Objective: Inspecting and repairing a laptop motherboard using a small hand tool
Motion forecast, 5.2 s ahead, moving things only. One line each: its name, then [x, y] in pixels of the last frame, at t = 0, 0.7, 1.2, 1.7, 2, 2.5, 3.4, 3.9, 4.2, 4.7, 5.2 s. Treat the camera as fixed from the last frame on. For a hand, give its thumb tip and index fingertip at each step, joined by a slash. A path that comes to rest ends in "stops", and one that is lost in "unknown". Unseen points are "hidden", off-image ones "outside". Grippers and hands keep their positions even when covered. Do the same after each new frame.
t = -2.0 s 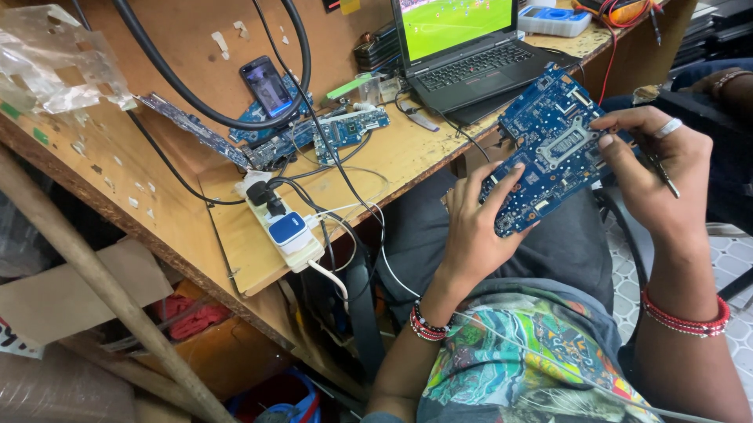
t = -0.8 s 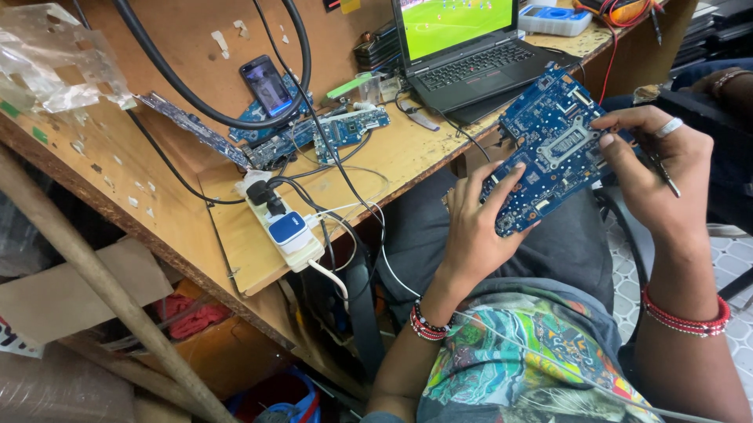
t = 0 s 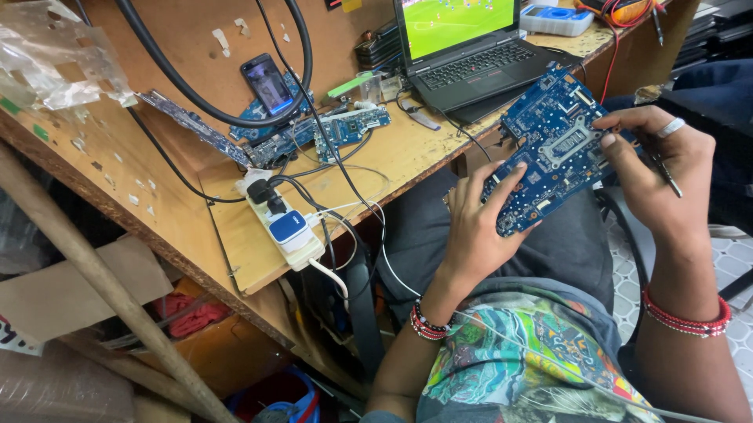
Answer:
blue laptop motherboard: [553, 153] [553, 152] [553, 152] [552, 152] [553, 152] [552, 152] [552, 152] [552, 151] [553, 152] [553, 152] [560, 182]
left hand: [540, 221]/[522, 165] [539, 220]/[523, 165] [540, 219]/[522, 165] [539, 221]/[521, 165] [538, 221]/[521, 165] [541, 221]/[521, 165] [543, 222]/[522, 165] [543, 222]/[522, 165] [544, 222]/[523, 166] [545, 222]/[523, 166] [551, 232]/[522, 180]
right hand: [607, 135]/[599, 128] [606, 135]/[599, 128] [607, 135]/[598, 128] [606, 136]/[598, 127] [606, 135]/[597, 128] [602, 131]/[601, 126] [604, 130]/[600, 127] [603, 130]/[600, 126] [603, 130]/[600, 128] [604, 129]/[600, 126] [623, 120]/[620, 114]

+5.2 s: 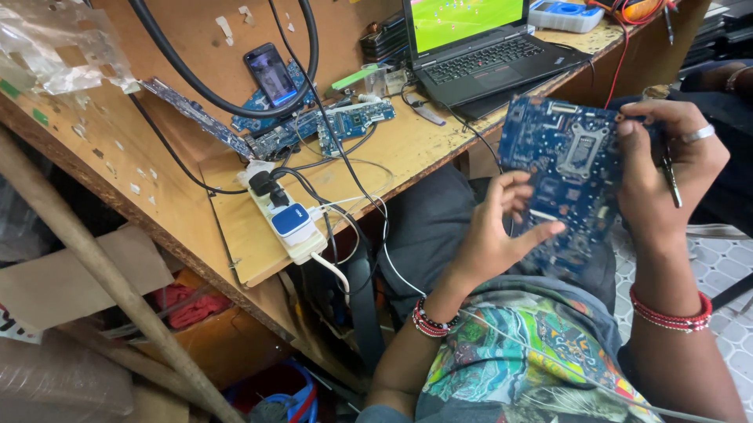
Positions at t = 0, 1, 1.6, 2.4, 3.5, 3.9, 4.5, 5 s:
blue laptop motherboard: [566, 180] [550, 208] [488, 188] [469, 209] [486, 212] [489, 216] [484, 210] [470, 204]
metal tweezers: [669, 174] [659, 195] [574, 208] [543, 240] [554, 235] [561, 239] [553, 235] [541, 224]
left hand: [555, 230]/[526, 178] [544, 223]/[516, 246] [493, 220]/[498, 202] [447, 215]/[541, 183] [488, 243]/[480, 223] [485, 234]/[489, 200] [475, 220]/[488, 191] [482, 206]/[478, 177]
right hand: [632, 119]/[629, 112] [639, 127]/[628, 110] [532, 197]/[567, 189] [512, 223]/[524, 229] [520, 214]/[530, 216] [528, 213]/[539, 215] [521, 209]/[531, 214] [505, 197]/[516, 200]

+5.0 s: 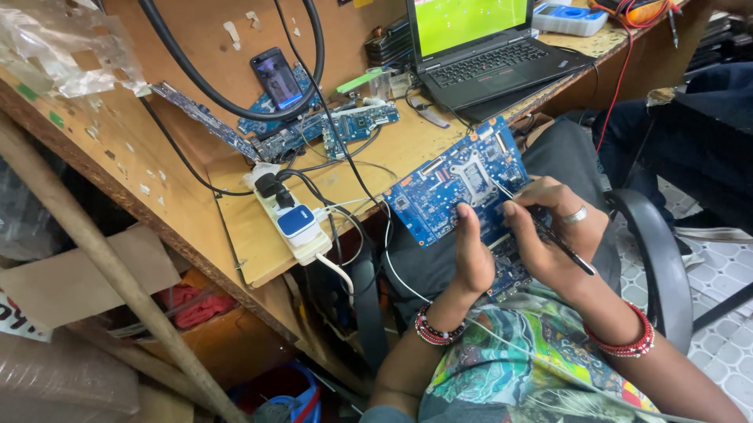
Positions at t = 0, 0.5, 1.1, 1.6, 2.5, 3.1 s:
blue laptop motherboard: [472, 207] [470, 207] [472, 211] [473, 214] [480, 216] [489, 215]
metal tweezers: [542, 227] [540, 230] [540, 232] [544, 240] [554, 237] [560, 231]
left hand: [484, 209]/[480, 180] [462, 215]/[477, 195] [470, 229]/[468, 204] [485, 229]/[460, 204] [482, 245]/[474, 224] [495, 237]/[488, 216]
right hand: [506, 200]/[517, 203] [504, 206]/[512, 206] [506, 213]/[514, 212] [507, 219]/[516, 217] [517, 213]/[526, 220] [530, 207]/[537, 210]

